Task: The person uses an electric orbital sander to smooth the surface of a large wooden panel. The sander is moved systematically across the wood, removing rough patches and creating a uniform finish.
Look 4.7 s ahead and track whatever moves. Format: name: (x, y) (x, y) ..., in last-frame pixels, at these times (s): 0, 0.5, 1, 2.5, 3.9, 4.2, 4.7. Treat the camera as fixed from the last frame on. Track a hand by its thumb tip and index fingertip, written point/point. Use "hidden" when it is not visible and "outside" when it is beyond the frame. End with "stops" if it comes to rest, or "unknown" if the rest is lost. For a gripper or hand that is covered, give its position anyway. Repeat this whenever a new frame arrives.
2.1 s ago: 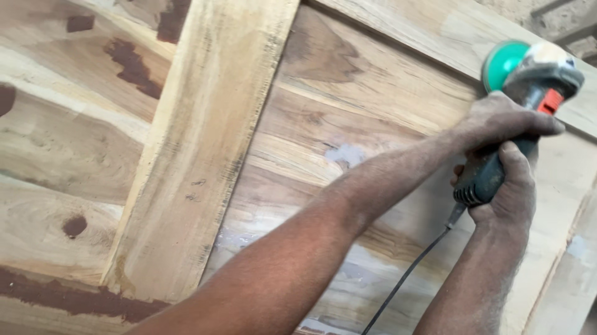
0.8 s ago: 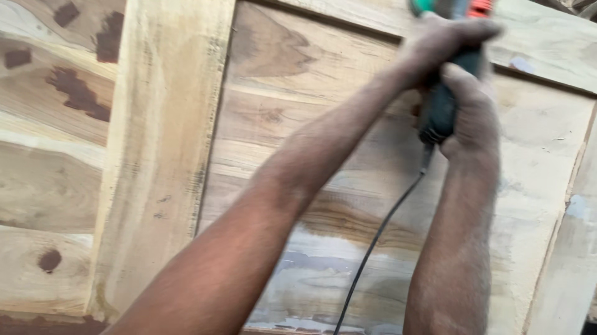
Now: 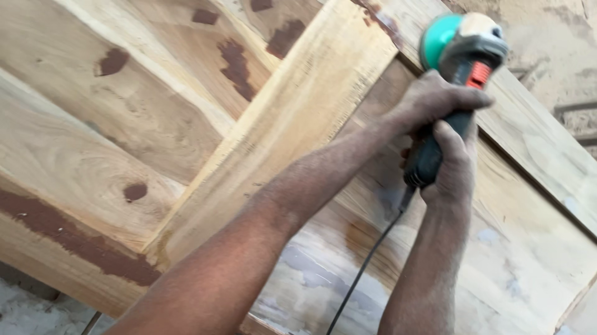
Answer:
corded electric sander with green disc: (459, 88) (365, 43) (391, 86) (491, 173) (399, 98) (370, 131) (311, 233)
left hand: (487, 101)/(459, 106) (391, 49)/(386, 51) (421, 93)/(405, 92) (511, 193)/(482, 180) (427, 111)/(410, 112) (401, 147)/(385, 142) (333, 256)/(311, 207)
right hand: (440, 126)/(452, 101) (356, 91)/(386, 53) (380, 134)/(398, 95) (465, 208)/(473, 184) (382, 141)/(393, 111) (356, 182)/(372, 147) (289, 298)/(311, 252)

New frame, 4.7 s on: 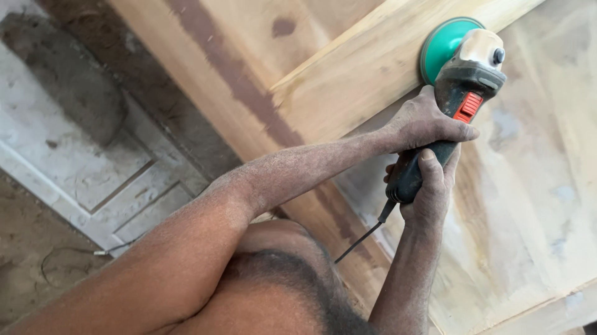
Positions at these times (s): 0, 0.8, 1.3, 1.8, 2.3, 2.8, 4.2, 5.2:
corded electric sander with green disc: (452, 112) (315, 233) (287, 215) (372, 104) outside (434, 18) (399, 52) (293, 174)
left hand: (472, 134)/(439, 99) (332, 253)/(323, 214) (304, 236)/(301, 205) (392, 123)/(382, 106) outside (456, 37)/(440, 34) (419, 78)/(425, 37) (304, 203)/(308, 177)
right hand: (424, 155)/(441, 131) (304, 282)/(322, 238) (280, 261)/(311, 213) (346, 147)/(367, 121) outside (400, 50)/(417, 33) (365, 91)/(378, 72) (257, 215)/(301, 186)

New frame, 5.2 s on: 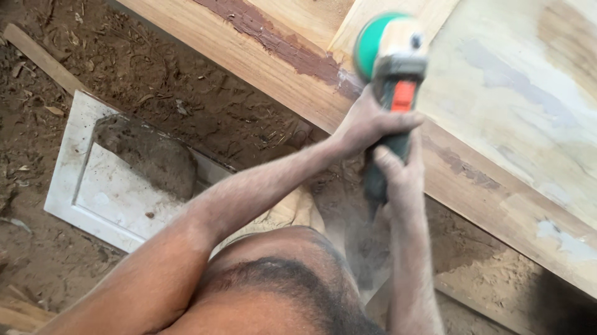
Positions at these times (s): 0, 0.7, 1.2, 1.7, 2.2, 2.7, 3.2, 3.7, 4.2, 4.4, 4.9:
corded electric sander with green disc: (394, 102) (462, 28) outside (456, 64) (377, 198) (299, 134) (363, 193) (444, 243) (434, 236) (395, 205) (289, 138)
left hand: (421, 120)/(406, 105) (490, 42)/(470, 27) outside (482, 84)/(463, 76) (395, 217)/(382, 181) (316, 144)/(311, 125) (383, 212)/(375, 192) (457, 270)/(444, 236) (447, 263)/(437, 224) (412, 229)/(409, 192) (308, 150)/(305, 128)
right hand: (377, 151)/(403, 116) (444, 74)/(456, 50) outside (435, 110)/(451, 83) (354, 238)/(378, 202) (297, 186)/(323, 136) (346, 235)/(375, 197) (412, 275)/(442, 252) (401, 274)/(435, 246) (369, 246)/(402, 213) (290, 187)/(317, 137)

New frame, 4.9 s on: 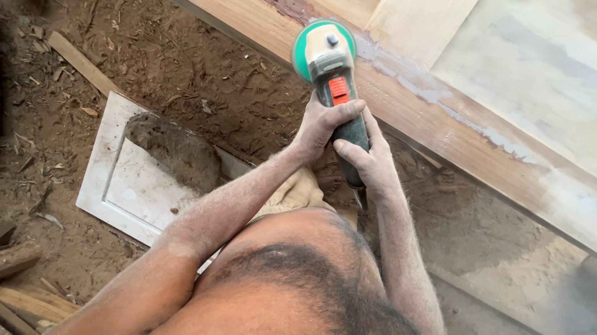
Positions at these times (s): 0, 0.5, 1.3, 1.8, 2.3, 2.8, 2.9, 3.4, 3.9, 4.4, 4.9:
corded electric sander with green disc: (338, 99) (417, 133) (354, 115) (448, 177) (523, 226) (579, 272) outside (529, 229) (505, 231) (593, 299) (489, 233)
left hand: (359, 106)/(351, 92) (437, 150)/(426, 131) (375, 124)/(362, 106) (473, 190)/(455, 167) (553, 252)/(533, 228) outside/(578, 267) outside/(589, 281) (551, 254)/(528, 213) (533, 254)/(513, 220) outside/(563, 269) (503, 260)/(472, 208)
right hand: (339, 144)/(362, 101) (395, 173)/(421, 145) (357, 164)/(375, 122) (442, 222)/(458, 181) (507, 267)/(519, 234) (552, 307)/(567, 286) (578, 316)/(594, 297) (511, 266)/(527, 237) (495, 274)/(511, 237) (567, 320)/(581, 304) (456, 261)/(481, 241)

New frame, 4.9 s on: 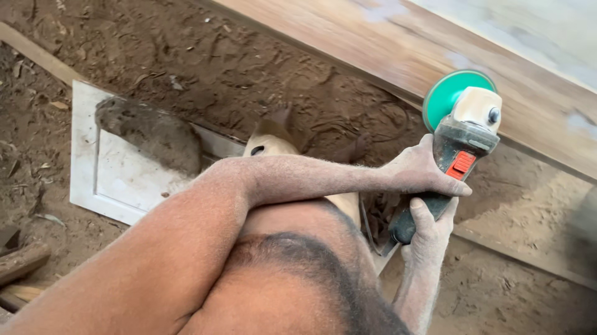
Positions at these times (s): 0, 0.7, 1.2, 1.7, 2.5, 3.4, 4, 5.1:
corded electric sander with green disc: (450, 167) (253, 70) (447, 187) (415, 114) outside (232, 38) outside (228, 26)
left hand: (463, 193)/(436, 145) (273, 85)/(274, 63) (459, 211)/(456, 170) (429, 139)/(430, 106) outside (234, 52)/(251, 25) outside (233, 43)/(252, 19)
right hand: (413, 201)/(443, 177) (252, 129)/(287, 80) (413, 212)/(440, 197) (382, 157)/(417, 131) outside (202, 88)/(250, 59) outside (171, 60)/(234, 44)

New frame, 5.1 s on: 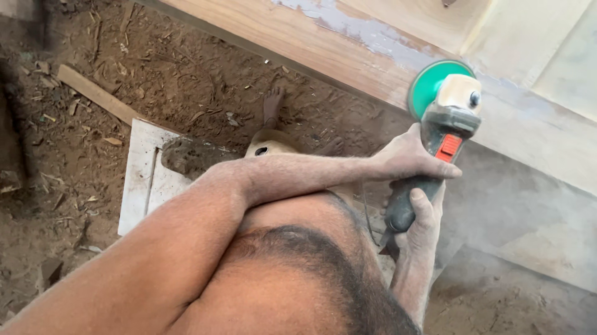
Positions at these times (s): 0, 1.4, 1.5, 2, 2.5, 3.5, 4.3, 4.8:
corded electric sander with green disc: (437, 151) (418, 143) (394, 126) (231, 19) outside (348, 111) outside (240, 90)
left hand: (453, 171)/(433, 132) (436, 164)/(419, 126) (414, 144)/(402, 108) (251, 21)/(250, 6) outside (361, 132)/(343, 97) outside (253, 98)/(255, 75)
right hand: (412, 191)/(430, 159) (396, 187)/(413, 151) (376, 170)/(393, 134) (227, 64)/(248, 32) (121, 11)/outside (315, 156)/(345, 123) (112, 35)/outside (234, 133)/(265, 95)

